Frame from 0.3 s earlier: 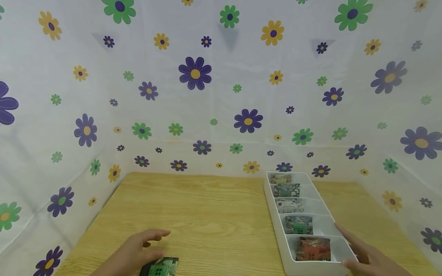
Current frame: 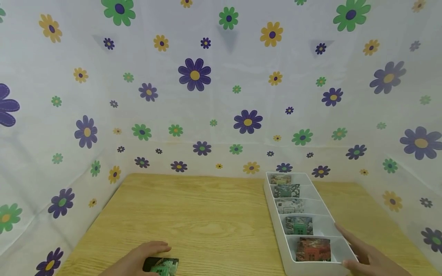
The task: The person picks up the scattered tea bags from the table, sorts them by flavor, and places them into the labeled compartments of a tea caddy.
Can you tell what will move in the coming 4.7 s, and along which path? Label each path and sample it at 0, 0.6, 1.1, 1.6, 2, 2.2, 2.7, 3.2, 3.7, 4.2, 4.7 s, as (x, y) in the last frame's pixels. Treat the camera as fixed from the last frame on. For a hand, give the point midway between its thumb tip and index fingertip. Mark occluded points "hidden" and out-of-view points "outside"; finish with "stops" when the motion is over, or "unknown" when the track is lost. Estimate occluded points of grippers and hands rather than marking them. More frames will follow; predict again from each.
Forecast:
green and black tea bag packet: (162, 268) (168, 262) (174, 250) (175, 245) (178, 244) (177, 243) (179, 237) (182, 235) (180, 232) (199, 210) (228, 189)
left hand: (171, 254) (177, 253) (181, 239) (182, 233) (185, 230) (185, 229) (185, 226) (186, 218) (186, 223) (199, 198) (220, 180)

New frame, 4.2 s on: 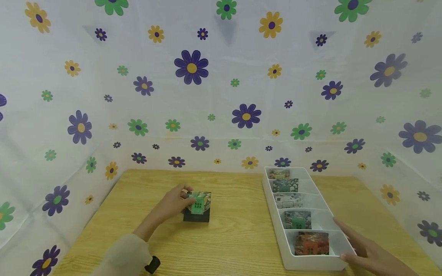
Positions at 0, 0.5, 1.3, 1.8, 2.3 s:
green and black tea bag packet: (198, 207) (226, 187) (263, 161) (271, 158) (279, 171)
left hand: (197, 194) (219, 176) (251, 155) (261, 153) (272, 164)

